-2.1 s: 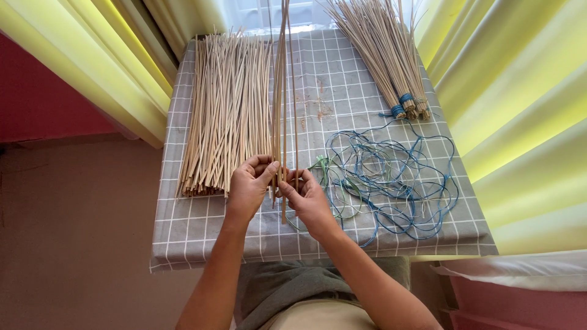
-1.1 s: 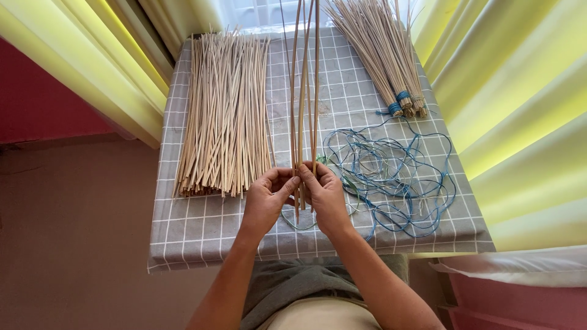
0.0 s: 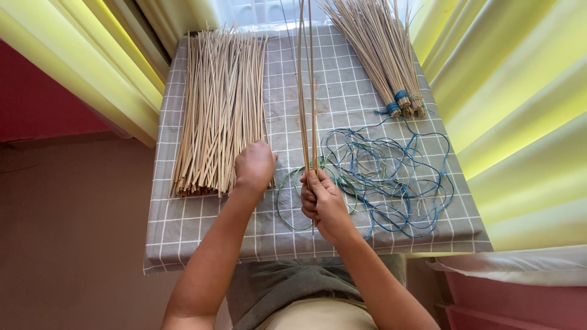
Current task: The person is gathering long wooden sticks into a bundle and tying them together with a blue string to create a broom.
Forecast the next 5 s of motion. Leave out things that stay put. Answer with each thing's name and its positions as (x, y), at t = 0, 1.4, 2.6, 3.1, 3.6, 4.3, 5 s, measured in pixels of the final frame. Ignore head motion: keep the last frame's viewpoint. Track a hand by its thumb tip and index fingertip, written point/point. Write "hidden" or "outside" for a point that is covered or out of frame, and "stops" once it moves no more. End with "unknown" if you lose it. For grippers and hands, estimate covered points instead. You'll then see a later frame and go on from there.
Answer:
untied bundle of long wooden sticks: (307, 110) (309, 109) (313, 111) (315, 110) (323, 110) (270, 117) (259, 115)
left hand: (277, 159)/(263, 160) (265, 160)/(254, 162) (299, 184)/(296, 187) (266, 155)/(255, 158) (280, 168)/(281, 171) (266, 110)/(291, 135) (278, 125)/(279, 163)
right hand: (312, 170)/(305, 179) (306, 171)/(299, 180) (299, 164)/(293, 171) (308, 168)/(299, 175) (311, 159)/(299, 164) (285, 196)/(283, 204) (283, 217)/(284, 213)

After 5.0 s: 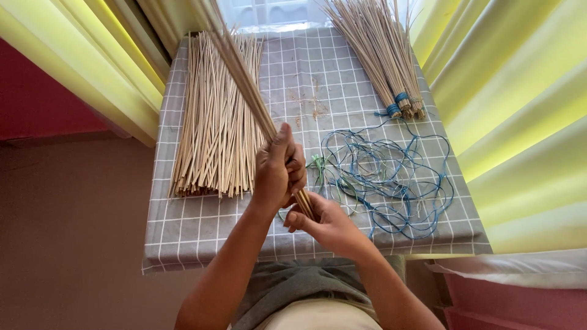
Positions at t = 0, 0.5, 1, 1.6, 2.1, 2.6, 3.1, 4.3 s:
untied bundle of long wooden sticks: (261, 115) (292, 110) (294, 109) (296, 111) (309, 110) (298, 112) (311, 110) (314, 109)
left hand: (281, 125)/(281, 163) (264, 139)/(256, 145) (242, 152)/(239, 161) (287, 163)/(287, 167) (251, 159)/(244, 163) (288, 158)/(290, 161) (254, 158)/(244, 158) (258, 156)/(256, 152)
right hand: (285, 216)/(285, 213) (299, 183)/(300, 192) (300, 180)/(299, 186) (292, 175)/(290, 184) (300, 175)/(297, 185) (295, 173)/(290, 181) (300, 176)/(295, 183) (304, 176)/(298, 181)

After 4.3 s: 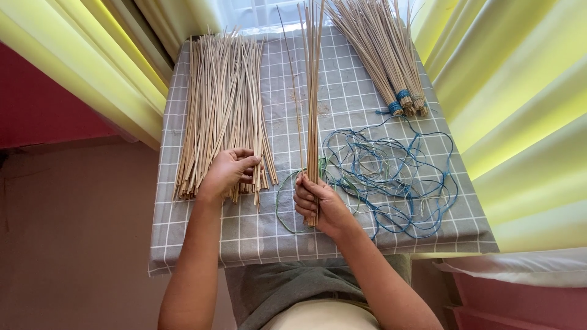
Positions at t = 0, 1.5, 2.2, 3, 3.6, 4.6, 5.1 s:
untied bundle of long wooden sticks: (313, 110) (323, 111) (327, 110) (326, 111) (325, 112) (346, 111) (339, 111)
left hand: (258, 158)/(257, 154) (296, 190)/(295, 185) (281, 173)/(284, 180) (264, 157)/(260, 162) (285, 179)/(284, 175) (299, 193)/(298, 187) (301, 193)/(302, 186)

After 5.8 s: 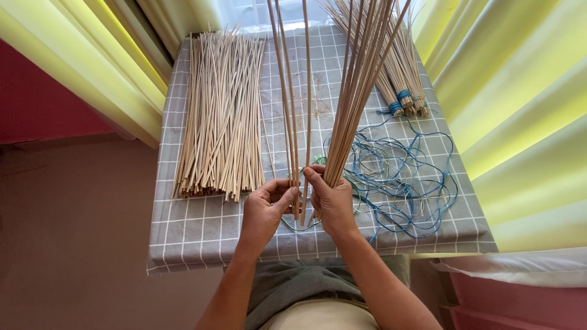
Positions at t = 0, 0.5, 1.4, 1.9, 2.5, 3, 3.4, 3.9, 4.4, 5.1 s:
untied bundle of long wooden sticks: (349, 108) (347, 109) (339, 108) (342, 107) (322, 110) (334, 114) (329, 115) (289, 115) stops
left hand: (298, 189)/(297, 183) (305, 192)/(303, 188) (283, 168)/(276, 178) (275, 157)/(270, 166) (297, 193)/(293, 204) (264, 205)/(253, 216) (264, 203)/(265, 212) (269, 203)/(275, 209) (280, 209)/(285, 212) (269, 196)/(273, 208)
right hand: (306, 168)/(306, 169) (303, 166)/(305, 167) (312, 164)/(311, 171) (316, 165)/(312, 173) (304, 171)/(301, 178) (310, 175)/(306, 180) (308, 178)/(303, 181) (283, 174)/(276, 180) (276, 175)/(280, 178) (279, 179)/(282, 182)

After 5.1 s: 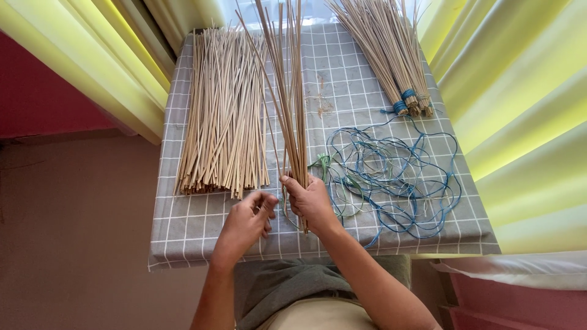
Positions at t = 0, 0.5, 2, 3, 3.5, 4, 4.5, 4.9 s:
untied bundle of long wooden sticks: (293, 112) (307, 114) (304, 113) (209, 117) (213, 114) (246, 109) (297, 110) (296, 109)
left hand: (272, 194)/(275, 206) (271, 170)/(275, 169) (291, 186)/(293, 185) (218, 109)/(232, 138) (254, 127)/(264, 164) (287, 134)/(285, 168) (229, 147)/(215, 148) (231, 153)/(214, 152)
right hand: (282, 177)/(284, 180) (293, 180)/(292, 187) (288, 171)/(288, 175) (336, 180)/(310, 185) (309, 184)/(293, 194) (287, 209)/(284, 212) (297, 188)/(312, 200) (296, 191)/(308, 200)

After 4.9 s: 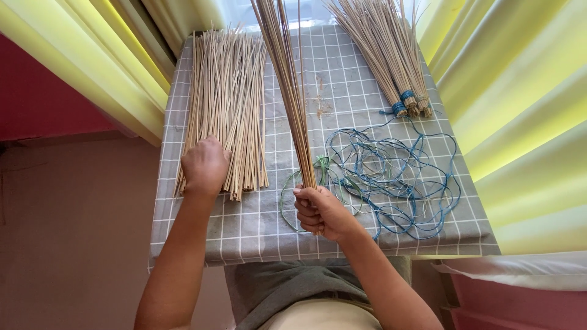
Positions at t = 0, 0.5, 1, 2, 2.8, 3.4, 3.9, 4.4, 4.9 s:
untied bundle of long wooden sticks: (294, 110) (294, 110) (302, 108) (329, 108) (326, 111) (335, 110) (323, 110) (332, 110) (334, 109)
left hand: (230, 154)/(213, 153) (231, 153)/(222, 153) (235, 154)/(231, 159) (275, 178)/(279, 176) (260, 160)/(255, 168) (248, 153)/(242, 158) (273, 175)/(274, 176) (269, 168)/(261, 177) (260, 164)/(254, 173)
right hand: (295, 192)/(306, 201) (297, 193)/(308, 202) (301, 191)/(312, 200) (299, 172)/(286, 171) (302, 174)/(296, 184) (306, 173)/(299, 184) (297, 168)/(286, 173) (300, 174)/(293, 182) (303, 175)/(296, 183)

